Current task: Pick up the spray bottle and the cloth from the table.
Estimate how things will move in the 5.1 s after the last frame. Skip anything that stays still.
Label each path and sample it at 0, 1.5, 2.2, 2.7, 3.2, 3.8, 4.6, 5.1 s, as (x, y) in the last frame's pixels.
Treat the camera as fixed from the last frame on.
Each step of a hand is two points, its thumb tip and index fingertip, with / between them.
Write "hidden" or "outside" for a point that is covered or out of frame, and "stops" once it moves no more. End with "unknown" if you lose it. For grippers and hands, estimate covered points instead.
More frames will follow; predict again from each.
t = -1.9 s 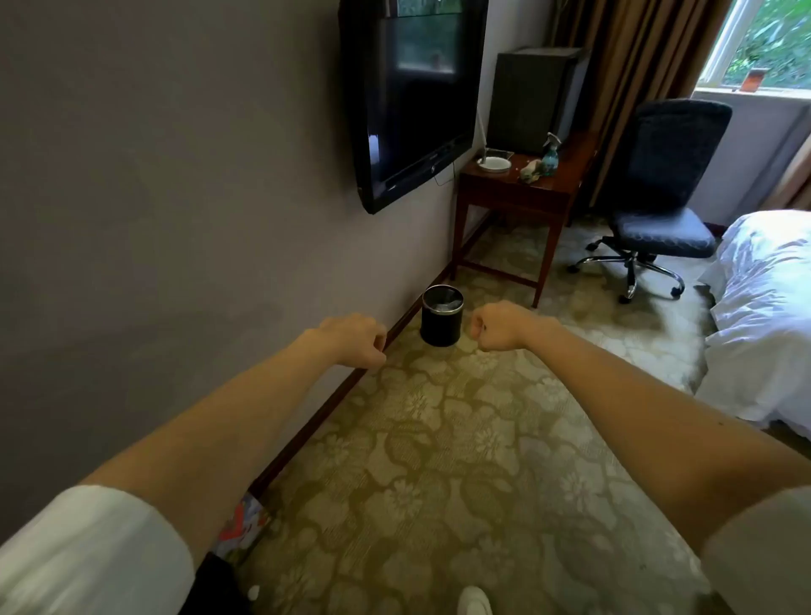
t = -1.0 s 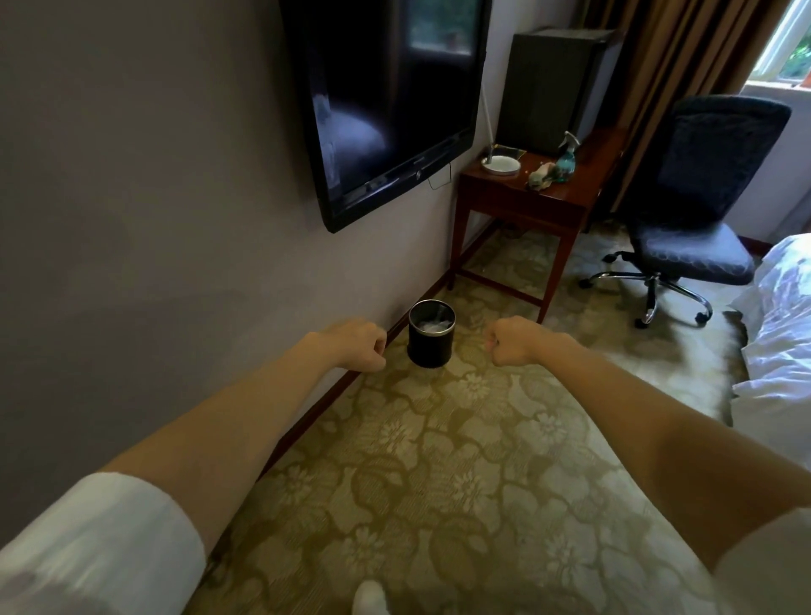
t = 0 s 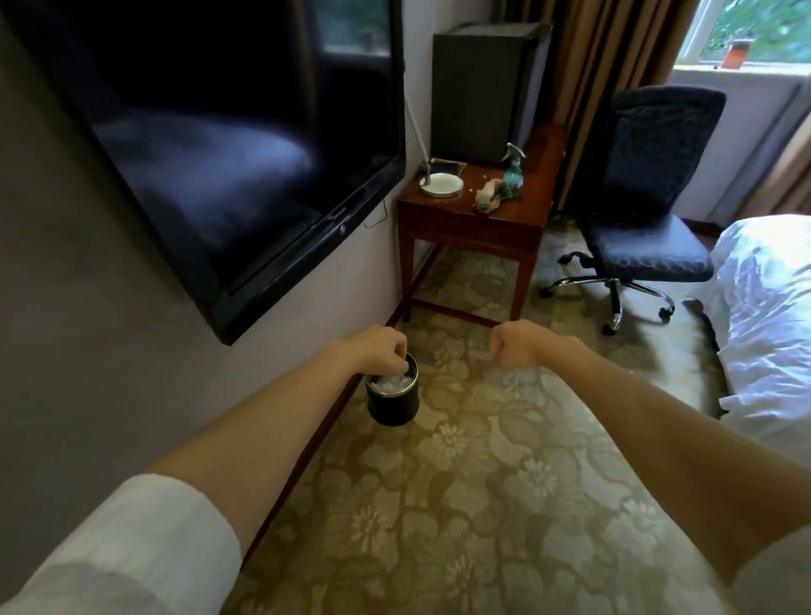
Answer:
left hand: (403, 365)/(403, 361) (522, 263)/(519, 265) (507, 207)/(504, 209) (515, 199)/(513, 202) (539, 190)/(536, 191) (537, 173)/(530, 173) (521, 166)/(500, 157) (521, 162)/(507, 162)
right hand: (499, 354)/(495, 353) (594, 253)/(581, 252) (563, 206)/(556, 210) (568, 203)/(565, 207) (595, 184)/(593, 190) (581, 172)/(576, 178) (543, 176)/(540, 178) (540, 176)/(535, 178)

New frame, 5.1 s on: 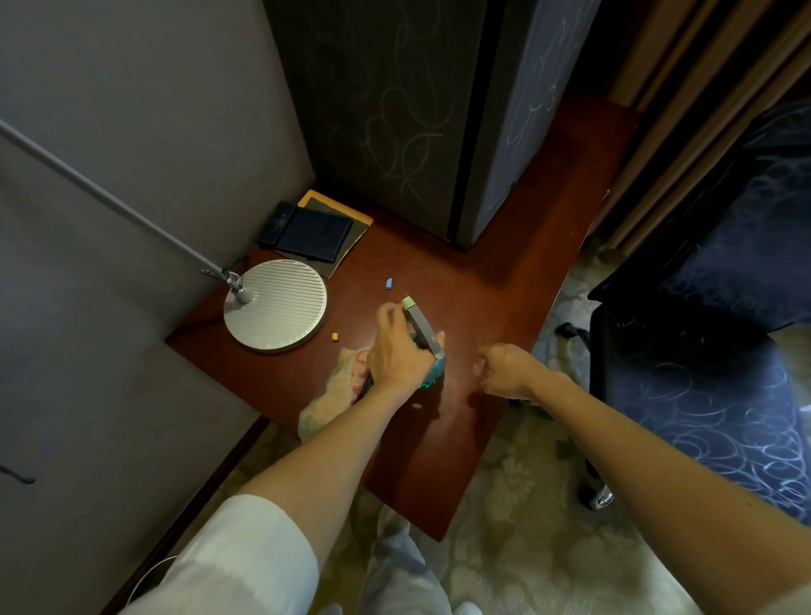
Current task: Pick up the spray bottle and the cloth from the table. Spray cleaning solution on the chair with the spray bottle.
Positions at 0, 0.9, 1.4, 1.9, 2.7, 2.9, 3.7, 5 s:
teal spray bottle: (430, 354) (400, 452) (383, 447) (372, 435) (485, 531) (564, 586) outside (809, 419)
beige and grey cleaning cloth: (340, 387) (340, 387) (338, 395) (336, 401) (539, 461) (632, 517) outside outside
left hand: (444, 334)/(411, 316) (411, 442)/(376, 412) (381, 435)/(363, 404) (378, 430)/(355, 394) (513, 517)/(498, 488) (608, 578)/(591, 536) outside outside
right hand: (487, 378)/(478, 370) (436, 434)/(420, 414) (370, 389)/(349, 356) (356, 399)/(341, 372) (575, 477)/(576, 439) (680, 545)/(681, 503) outside outside

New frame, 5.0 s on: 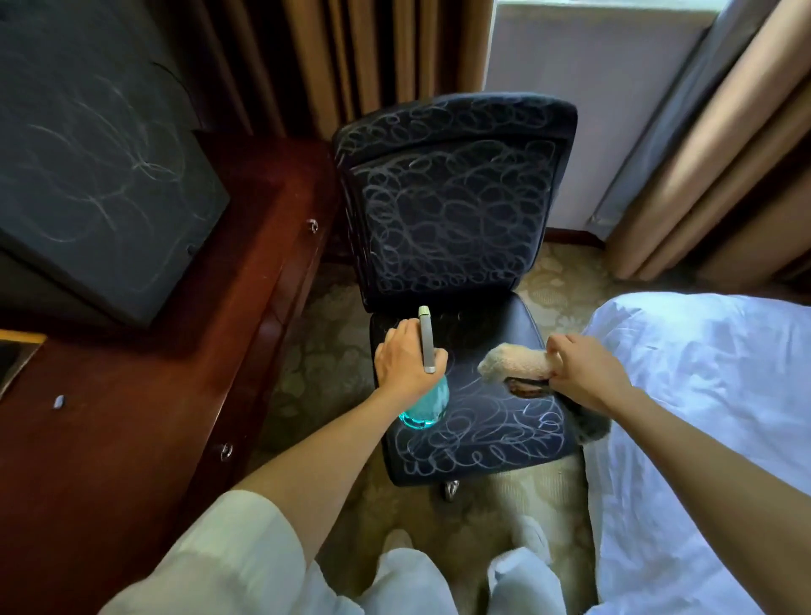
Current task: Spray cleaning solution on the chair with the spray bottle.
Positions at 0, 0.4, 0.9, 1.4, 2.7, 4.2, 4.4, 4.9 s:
teal spray bottle: (424, 391) (466, 388) (533, 433) (508, 491) outside (553, 506) (531, 487) (499, 460)
beige and grey cleaning cloth: (527, 369) (570, 325) (613, 335) (619, 378) (615, 484) (645, 407) (628, 379) (570, 360)
left hand: (438, 347)/(425, 335) (475, 331)/(465, 335) (554, 374)/(539, 366) (515, 430)/(497, 422) (523, 609)/(504, 594) (566, 459)/(538, 441) (537, 443)/(511, 432) (497, 423)/(469, 417)
right hand: (549, 371)/(556, 354) (597, 325)/(593, 306) (635, 331)/(630, 313) (638, 369)/(635, 353) (631, 478)/(616, 450) (662, 405)/(661, 387) (645, 375)/(645, 359) (588, 350)/(585, 338)

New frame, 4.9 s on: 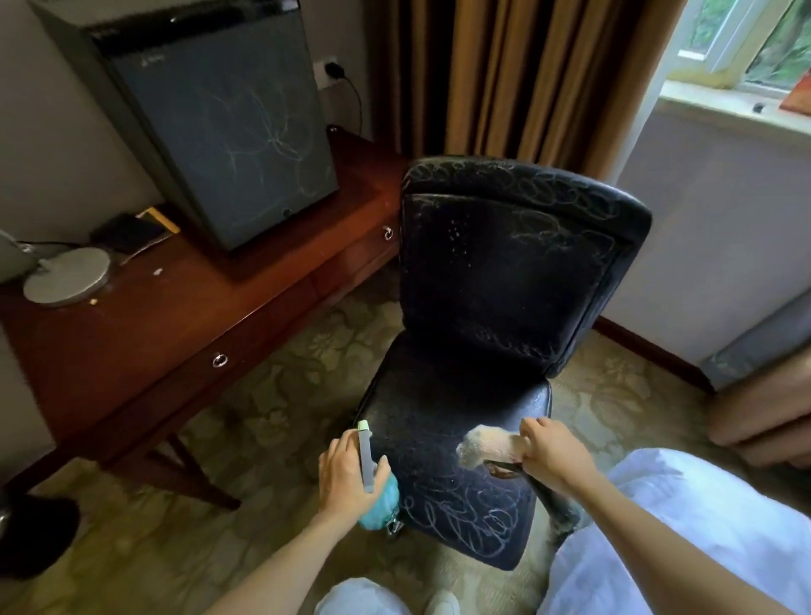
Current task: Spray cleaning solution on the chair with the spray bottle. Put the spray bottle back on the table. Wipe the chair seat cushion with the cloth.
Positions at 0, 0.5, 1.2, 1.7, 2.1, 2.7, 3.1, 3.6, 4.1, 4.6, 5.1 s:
teal spray bottle: (378, 495) (290, 439) (117, 330) (100, 336) (104, 341) (88, 337) stops
beige and grey cleaning cloth: (499, 450) (381, 389) (189, 299) (154, 309) (157, 313) (212, 337) (347, 391) (403, 450) (387, 438) (388, 440) (450, 415)
left hand: (387, 457)/(371, 438) (278, 397)/(264, 392) (86, 283)/(70, 285) (68, 292)/(56, 296) (77, 306)/(49, 298) (120, 379)/(81, 369) (258, 409)/(232, 387) (388, 457)/(392, 417) (370, 442)/(380, 411) (370, 444)/(378, 417) (432, 417)/(437, 396)
right hand: (524, 452)/(526, 437) (395, 387)/(395, 368) (205, 298)/(206, 281) (168, 306)/(169, 289) (168, 310)/(171, 294) (227, 336)/(228, 317) (363, 390)/(362, 370) (419, 450)/(417, 426) (402, 443)/(404, 419) (406, 443)/(401, 417) (474, 419)/(461, 404)

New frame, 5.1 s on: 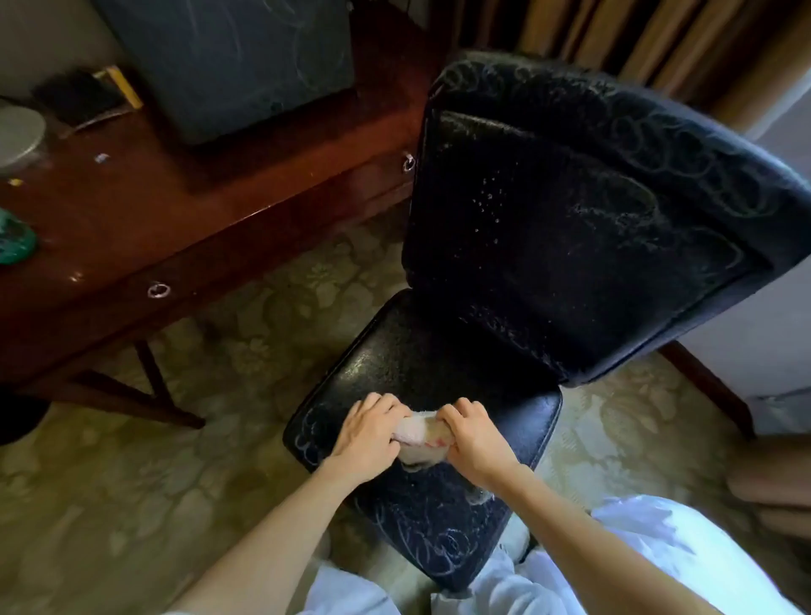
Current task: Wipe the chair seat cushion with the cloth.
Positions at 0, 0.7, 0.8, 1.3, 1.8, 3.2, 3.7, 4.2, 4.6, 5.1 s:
beige and grey cleaning cloth: (422, 436) (456, 438) (457, 438) (461, 453) (462, 449) (571, 421) (555, 424) (550, 441) (530, 489) (549, 464)
black leather swivel chair: (488, 336) (488, 336) (471, 347) (461, 348) (451, 340) (433, 338) (441, 330) (449, 336) (461, 353) (456, 347)
left hand: (397, 435)/(411, 407) (440, 438)/(445, 413) (440, 440)/(445, 414) (447, 474)/(447, 445) (448, 461)/(446, 439) (563, 418)/(572, 403) (549, 417)/(562, 406) (542, 434)/(555, 423) (517, 485)/(537, 472) (542, 459)/(547, 449)
right hand: (451, 447)/(440, 422) (472, 439)/(463, 420) (473, 441)/(463, 420) (486, 464)/(468, 444) (481, 461)/(464, 438) (591, 434)/(582, 409) (569, 436)/(565, 411) (563, 453)/(560, 427) (540, 508)/(537, 477) (561, 478)/(560, 454)

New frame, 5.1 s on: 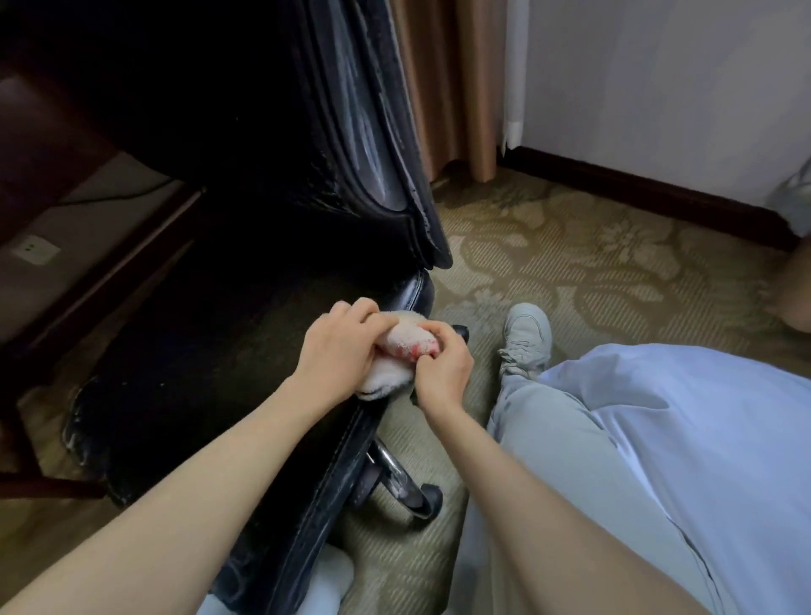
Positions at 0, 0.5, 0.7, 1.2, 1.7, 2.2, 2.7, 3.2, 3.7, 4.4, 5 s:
beige and grey cleaning cloth: (399, 350) (422, 288) (411, 317) (323, 494) (323, 495) (373, 405) (379, 403) (336, 577) (370, 434) (327, 565) (342, 529)
black leather swivel chair: (279, 260) (288, 249) (281, 261) (263, 292) (265, 301) (266, 288) (245, 291) (229, 313) (253, 295) (243, 306) (264, 299)
left hand: (370, 341)/(387, 327) (404, 273)/(422, 252) (390, 301)/(410, 282) (288, 500)/(320, 470) (289, 487)/(313, 461) (355, 385)/(372, 360) (351, 387)/(370, 359) (298, 588)/(323, 551) (336, 424)/(353, 399) (283, 575)/(310, 538) (309, 529)/(321, 501)
right hand: (433, 366)/(417, 330) (448, 300)/(433, 272) (434, 340)/(424, 306) (352, 526)/(336, 478) (361, 507)/(342, 465) (407, 411)/(390, 374) (417, 404)/(398, 367) (379, 606)/(357, 550) (408, 430)/(388, 396) (369, 578)/(345, 536) (382, 530)/(358, 492)

